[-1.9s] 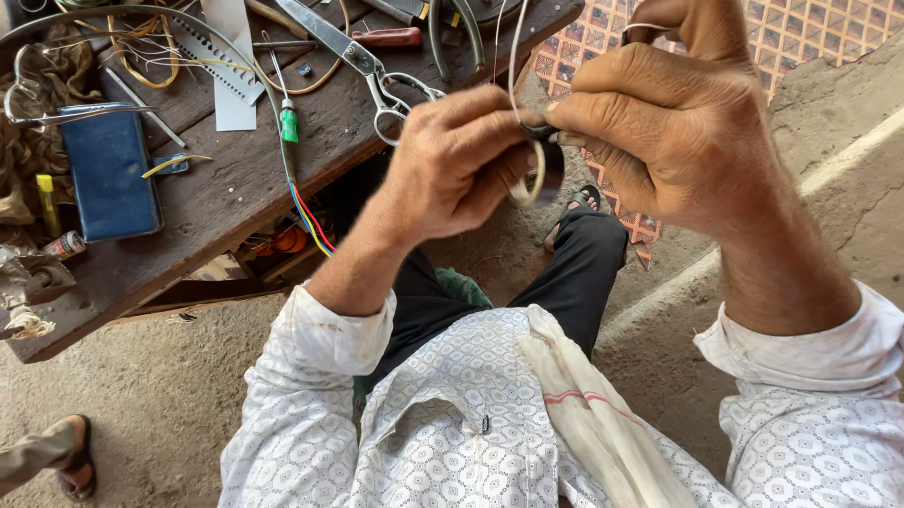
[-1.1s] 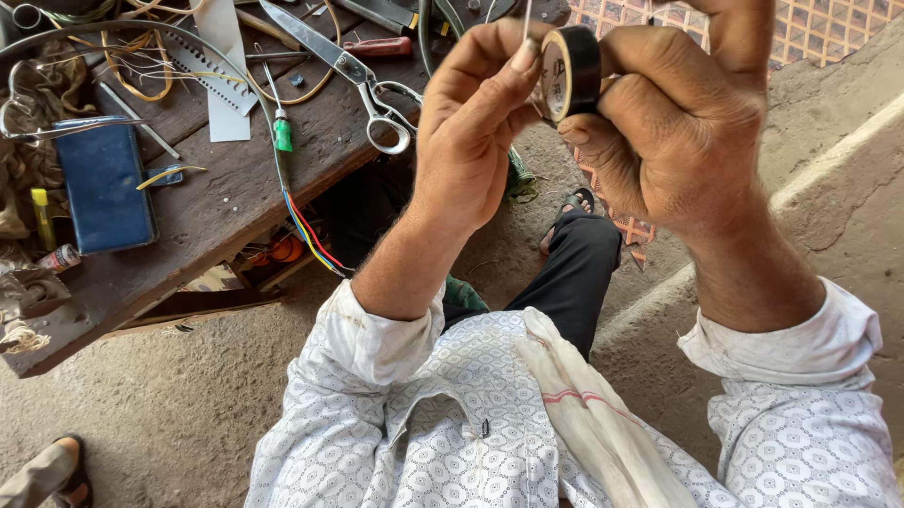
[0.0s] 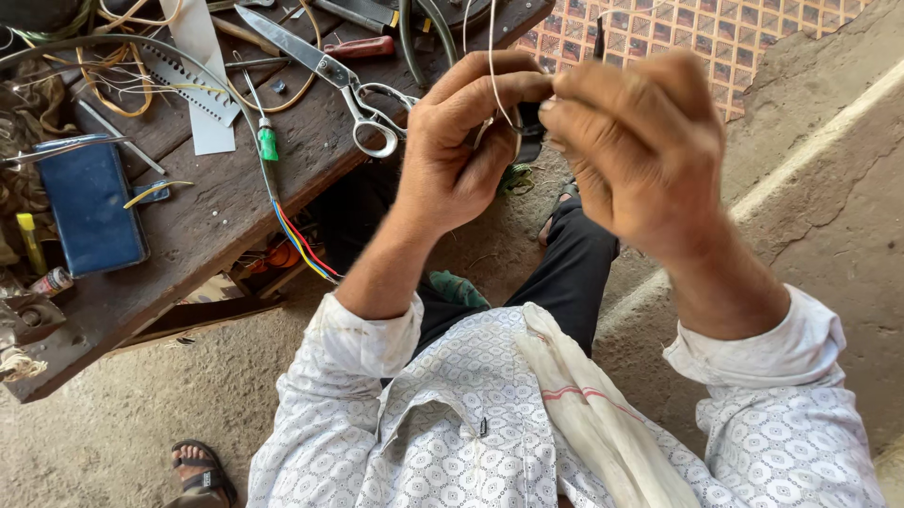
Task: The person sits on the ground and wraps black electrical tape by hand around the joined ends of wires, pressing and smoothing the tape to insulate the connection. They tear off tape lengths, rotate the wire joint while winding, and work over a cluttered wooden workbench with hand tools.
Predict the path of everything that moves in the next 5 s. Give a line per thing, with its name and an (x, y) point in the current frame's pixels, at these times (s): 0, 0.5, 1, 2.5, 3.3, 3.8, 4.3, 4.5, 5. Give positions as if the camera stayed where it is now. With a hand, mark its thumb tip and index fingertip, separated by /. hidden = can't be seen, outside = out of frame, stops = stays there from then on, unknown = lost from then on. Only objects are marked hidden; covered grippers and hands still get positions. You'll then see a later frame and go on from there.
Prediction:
black electrical tape roll: (517, 138) (507, 184) (560, 71) hidden (520, 153) (521, 82) (532, 111) (520, 144) (546, 46)
white wires with black taped joint: (537, 113) (528, 140) (643, 32) (565, 78) (538, 120) (631, 28) (570, 118) (566, 116) (559, 115)
left hand: (500, 128)/(538, 93) (522, 170)/(519, 183) (522, 85)/(523, 50) (547, 51)/outside (522, 127)/(530, 99) (489, 54)/(524, 66) (533, 176)/(513, 141) (515, 193)/(497, 160) (535, 113)/(487, 7)
right hand: (542, 135)/(543, 107) (549, 140)/(542, 125) (536, 125)/(579, 99) (578, 103)/(566, 82) (547, 122)/(555, 103) (506, 142)/(564, 110) (538, 130)/(579, 108) (550, 121)/(577, 98) (534, 119)/(572, 94)

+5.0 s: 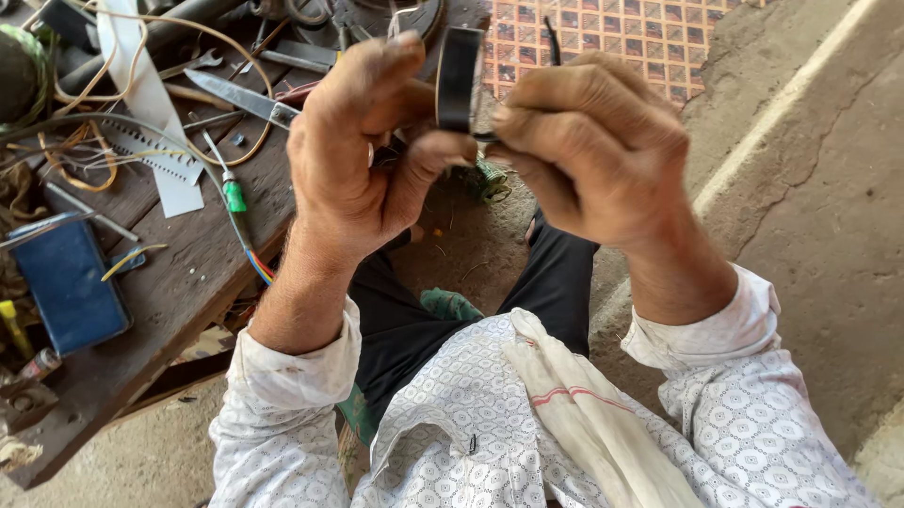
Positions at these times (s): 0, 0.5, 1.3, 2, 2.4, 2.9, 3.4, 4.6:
black electrical tape roll: (459, 80) (493, 105) (498, 165) (454, 82) (459, 95) (499, 155) (439, 82) (454, 176)
white wires with black taped joint: (492, 137) (551, 105) (549, 94) (540, 96) (534, 80) (534, 92) (538, 77) (511, 111)
left hand: (462, 142)/(398, 53) (449, 138)/(472, 88) (468, 112)/(481, 85) (449, 135)/(461, 95) (460, 123)/(444, 103) (453, 118)/(446, 93) (431, 144)/(422, 129) (420, 153)/(431, 109)
right hand: (471, 144)/(498, 117) (523, 122)/(560, 57) (521, 128)/(495, 97) (473, 128)/(513, 56) (466, 143)/(439, 46) (498, 111)/(482, 72) (445, 143)/(479, 31) (492, 187)/(490, 100)

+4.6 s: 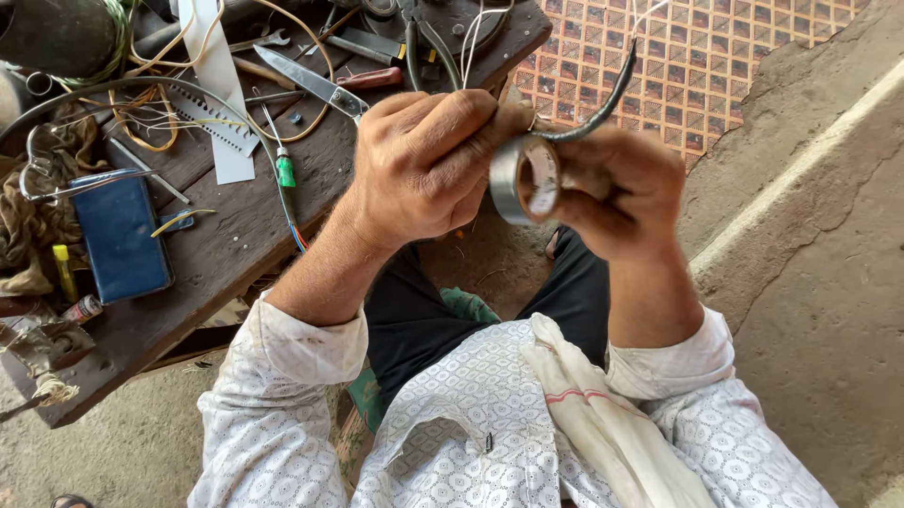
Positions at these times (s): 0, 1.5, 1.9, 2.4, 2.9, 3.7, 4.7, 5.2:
black electrical tape roll: (525, 179) (532, 186) (496, 131) (506, 152) (518, 193) (495, 161) (490, 117) (522, 159)
white wires with black taped joint: (586, 127) (560, 130) (555, 123) (527, 148) (521, 143) (502, 146) (526, 112) (518, 136)
left hand: (494, 155)/(515, 117) (485, 161)/(511, 119) (496, 173)/(500, 143) (485, 183)/(485, 146) (480, 159)/(487, 127) (469, 169)/(466, 136) (472, 157)/(485, 132) (501, 169)/(490, 142)
right hand: (560, 194)/(568, 115) (581, 186)/(540, 159) (516, 185)/(542, 63) (525, 153)/(508, 114) (529, 160)/(510, 154) (503, 138)/(474, 123) (519, 162)/(533, 81) (529, 137)/(500, 112)

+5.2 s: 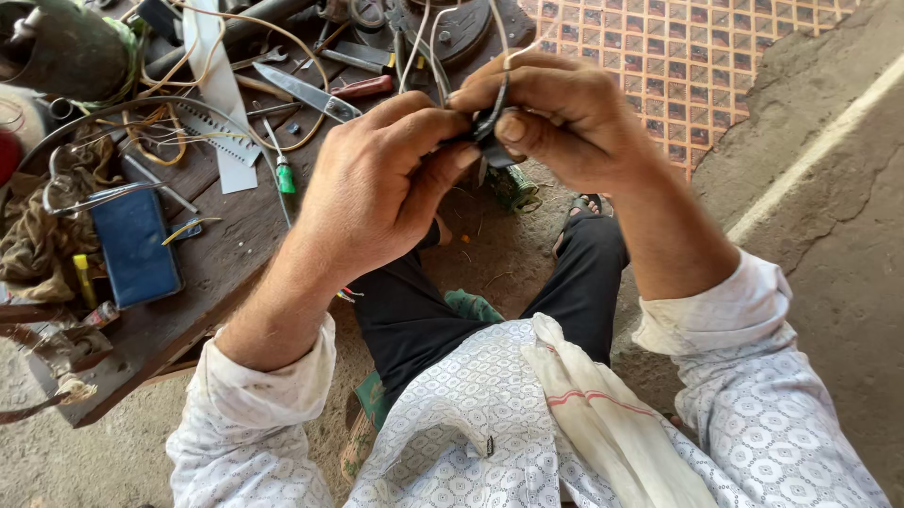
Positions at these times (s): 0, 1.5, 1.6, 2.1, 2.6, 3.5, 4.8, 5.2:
black electrical tape roll: (497, 144) (488, 146) (478, 144) (487, 142) (450, 65) (465, 111) (482, 108) (455, 62)
white wires with black taped joint: (490, 120) (464, 119) (460, 116) (465, 97) (485, 74) (464, 66) (451, 73) (456, 90)
left hand: (475, 154)/(462, 127) (451, 149)/(446, 126) (451, 146)/(444, 128) (443, 116)/(440, 79) (457, 126)/(456, 105) (426, 95)/(429, 56) (432, 100)/(428, 72) (465, 125)/(458, 93)
right hand: (501, 120)/(473, 98) (478, 127)/(455, 87) (466, 128)/(451, 89) (487, 112)/(465, 106) (447, 87)/(468, 26) (519, 97)/(474, 92) (515, 78)/(475, 67) (498, 41)/(482, 6)

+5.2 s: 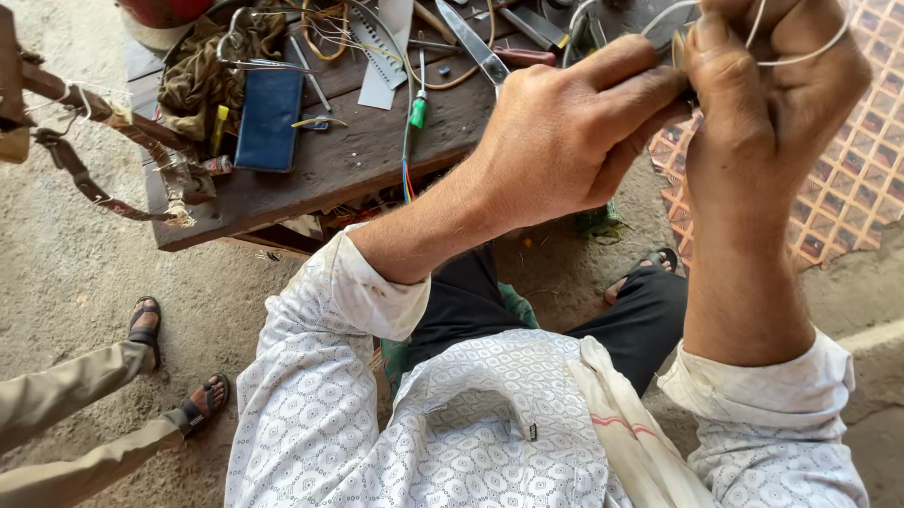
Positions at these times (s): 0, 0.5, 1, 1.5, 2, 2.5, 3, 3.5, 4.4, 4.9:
black electrical tape roll: (685, 59) (697, 107) (678, 121) (675, 30) (696, 111) (671, 74) (686, 125) (645, 274) (448, 88) hidden
white wires with black taped joint: (681, 85) (686, 62) (652, 78) (670, 95) (713, 70) (672, 92) (701, 75) (735, 54) (619, 53) (619, 53)
left hand: (667, 124)/(684, 88) (629, 93)/(666, 40) (620, 99)/(640, 58) (643, 119)/(667, 69) (634, 119)/(655, 72) (652, 109)/(664, 68) (613, 99)/(683, 43) (684, 56)/(729, 13) (446, 196)/(441, 166) (534, 112)/(505, 38)
right hand: (752, 53)/(743, 12) (735, 31)/(708, 47) (700, 70)/(675, 69) (700, 71)/(690, 66) (708, 166)/(734, 110) (704, 52)/(670, 48) (728, 106)/(681, 86) (661, 257)/(615, 260) (461, 81)/(477, 38) (682, 128)/(679, 118)

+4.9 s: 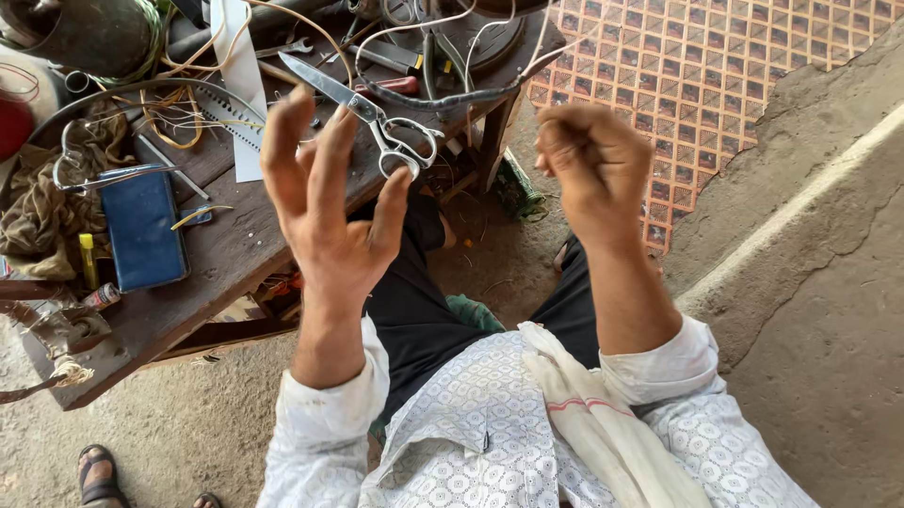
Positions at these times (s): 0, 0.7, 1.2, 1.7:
white wires with black taped joint: (459, 100) (478, 140) (506, 74) (450, 61)
left hand: (410, 159)/(349, 110) (445, 151)/(440, 118) (491, 76)/(493, 38) (467, 70)/(425, 6)
right hand: (550, 129)/(544, 120) (502, 136)/(522, 81) (585, 65)/(621, 9) unknown

